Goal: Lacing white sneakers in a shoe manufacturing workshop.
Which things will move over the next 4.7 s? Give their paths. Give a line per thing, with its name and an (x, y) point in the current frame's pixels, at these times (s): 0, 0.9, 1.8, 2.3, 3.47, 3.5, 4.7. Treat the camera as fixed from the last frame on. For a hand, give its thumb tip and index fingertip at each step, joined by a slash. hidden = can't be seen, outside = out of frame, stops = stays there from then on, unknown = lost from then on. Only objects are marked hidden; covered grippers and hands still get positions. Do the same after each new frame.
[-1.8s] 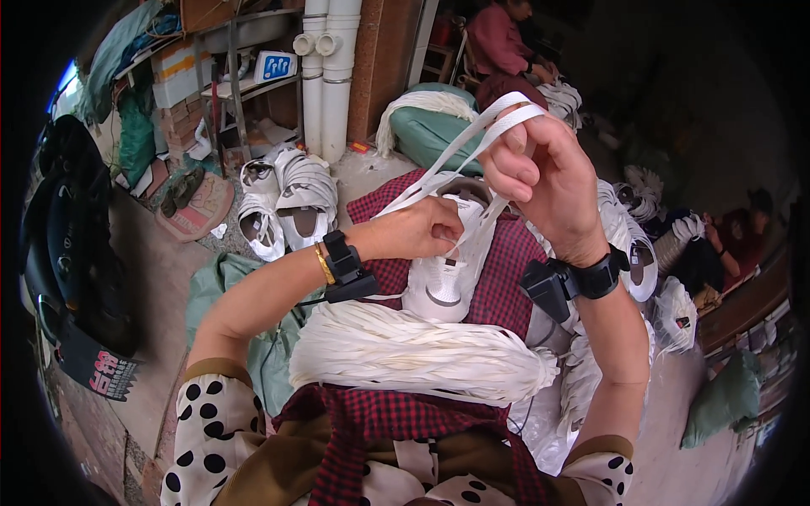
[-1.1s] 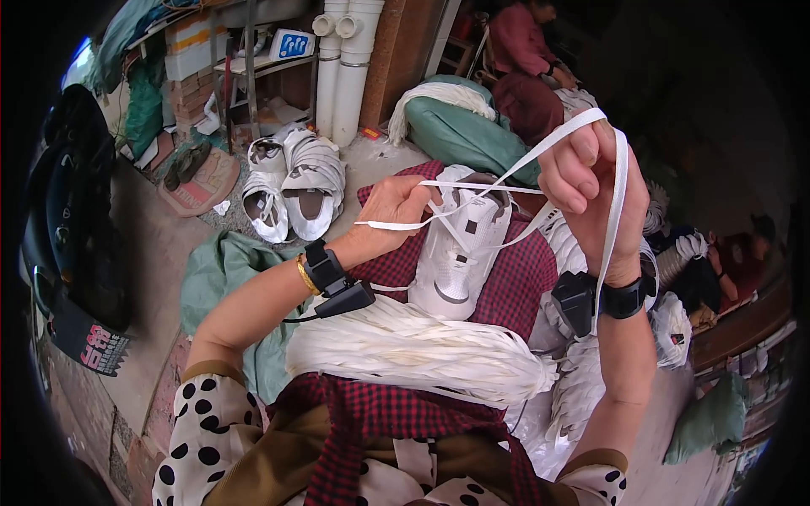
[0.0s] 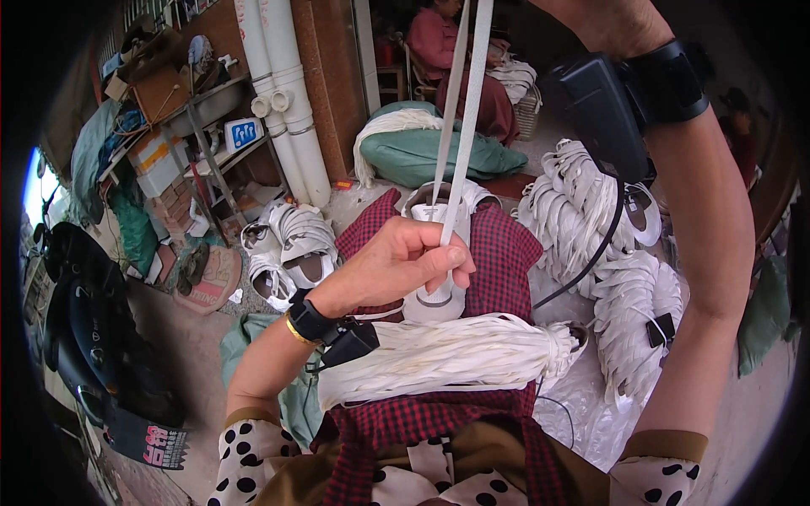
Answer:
flat white shoelace: (458, 152) (430, 256) (437, 260) stops
left hand: (462, 259)/(468, 266) (412, 265)/(413, 250) (100, 255)/(100, 234) (93, 252)/(90, 229) (410, 254)/(410, 256) (410, 254)/(410, 256) (404, 262)/(416, 246)

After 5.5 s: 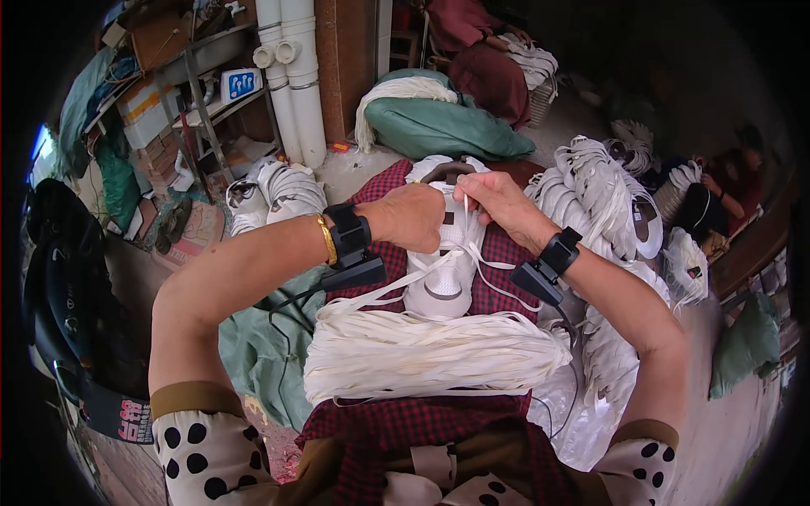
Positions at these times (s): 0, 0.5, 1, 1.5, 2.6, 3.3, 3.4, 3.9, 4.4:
flat white shoelace: (452, 254) (457, 248) (450, 252) (435, 237) (444, 243) (445, 244) (446, 243) (446, 234) (451, 240)
left hand: (424, 232)/(417, 234) (466, 220)/(463, 228) (476, 193)/(472, 202) (257, 183)/(258, 194) (423, 261)/(424, 250) (438, 256)/(428, 256) (442, 256)/(420, 259) (422, 248)/(418, 233) (411, 233)/(407, 224)
right hand: (458, 179)/(455, 203) (458, 190)/(450, 209) (461, 219)/(453, 210) (569, 151)/(554, 155) (472, 233)/(470, 228) (450, 229)/(478, 224) (452, 230)/(476, 226) (501, 215)/(515, 208) (476, 241)/(488, 244)

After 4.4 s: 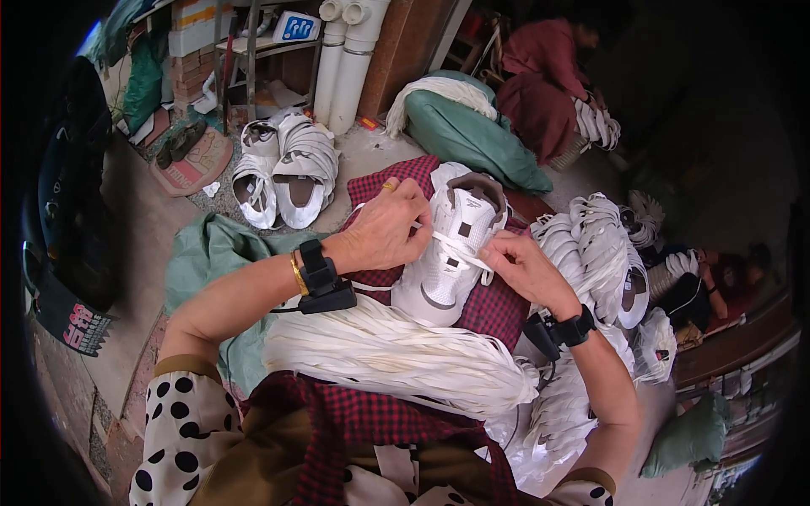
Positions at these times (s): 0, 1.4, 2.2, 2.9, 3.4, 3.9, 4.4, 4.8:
flat white shoelace: (458, 249) (453, 247) (455, 242) (517, 280) (450, 247) (446, 246) (451, 245) (440, 248)
left hand: (422, 229)/(420, 219) (432, 226)/(418, 226) (338, 159)/(355, 154) unknown
right hand: (482, 259)/(491, 265) (494, 250)/(497, 247) (580, 275)/(581, 268) (706, 299)/(708, 292) (485, 248)/(480, 241) (479, 247)/(479, 244) (507, 240)/(493, 230) (455, 228)/(455, 212)

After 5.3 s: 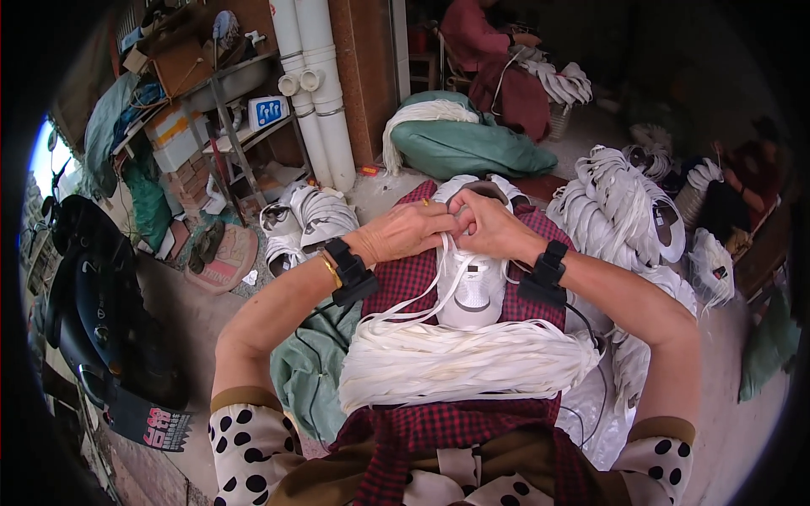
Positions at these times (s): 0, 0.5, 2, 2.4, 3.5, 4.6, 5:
flat white shoelace: (458, 259) (485, 249) (476, 255) (479, 257) (476, 254) (497, 256) (495, 251)
left hand: (444, 243)/(456, 230) (503, 217)/(505, 209) (461, 238)/(459, 231) (465, 237)/(463, 229) (476, 238)/(487, 184) (481, 247)/(484, 244) (480, 250)/(488, 244)
right hand: (457, 241)/(457, 213) (536, 213)/(536, 194) (466, 202)/(475, 211) (469, 201)/(471, 209) (500, 224)/(499, 206) (506, 254)/(514, 250) (505, 249)/(513, 248)

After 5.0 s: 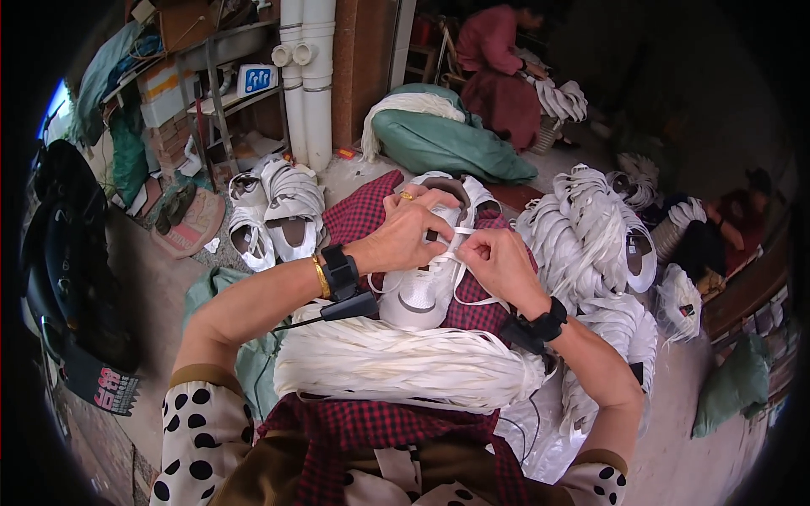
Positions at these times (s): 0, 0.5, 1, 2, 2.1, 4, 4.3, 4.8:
flat white shoelace: (449, 252) (430, 247) (395, 241) (427, 255) (427, 254) (439, 256) stops
left hand: (433, 249)/(443, 244) (379, 216)/(379, 217) (347, 200)/(348, 199) (444, 217)/(439, 212) (446, 216)/(442, 213) (416, 243)/(418, 221) (416, 239)/(414, 232) (413, 244)/(413, 233)
right hand: (460, 251)/(468, 252) (463, 256)/(457, 223) (377, 213)/(380, 211) (450, 238)/(454, 239) (450, 237)/(455, 238) (442, 243)/(442, 192) (440, 244)/(439, 202) (439, 246)/(435, 214)

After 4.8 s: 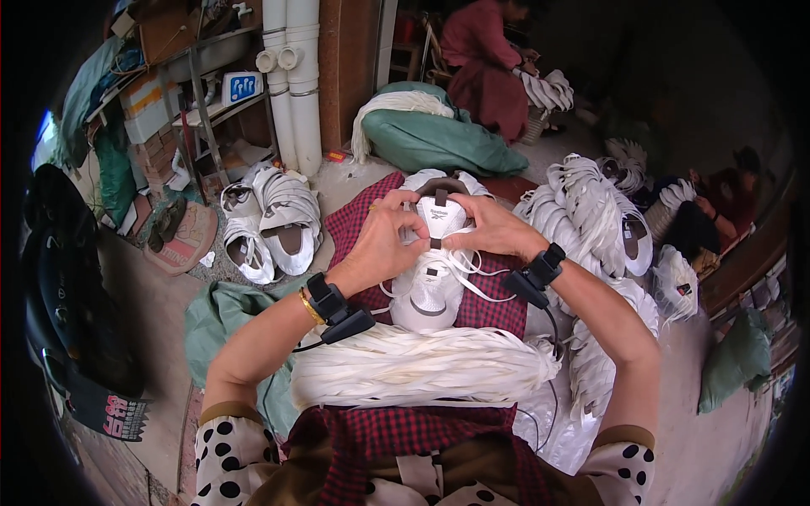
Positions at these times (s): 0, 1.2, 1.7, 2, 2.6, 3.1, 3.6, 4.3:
left hand: (421, 246)/(421, 235) (422, 250)/(419, 239) (421, 250)/(422, 238) (416, 244)/(415, 236) (421, 249)/(420, 235) (417, 243)/(416, 233) (421, 251)/(420, 243) (436, 260)/(426, 256)
right hand: (448, 247)/(441, 214) (452, 248)/(449, 221) (451, 246)/(444, 223) (450, 246)/(440, 216) (454, 251)/(442, 221) (445, 247)/(441, 217) (453, 249)/(445, 231) (452, 248)/(448, 235)

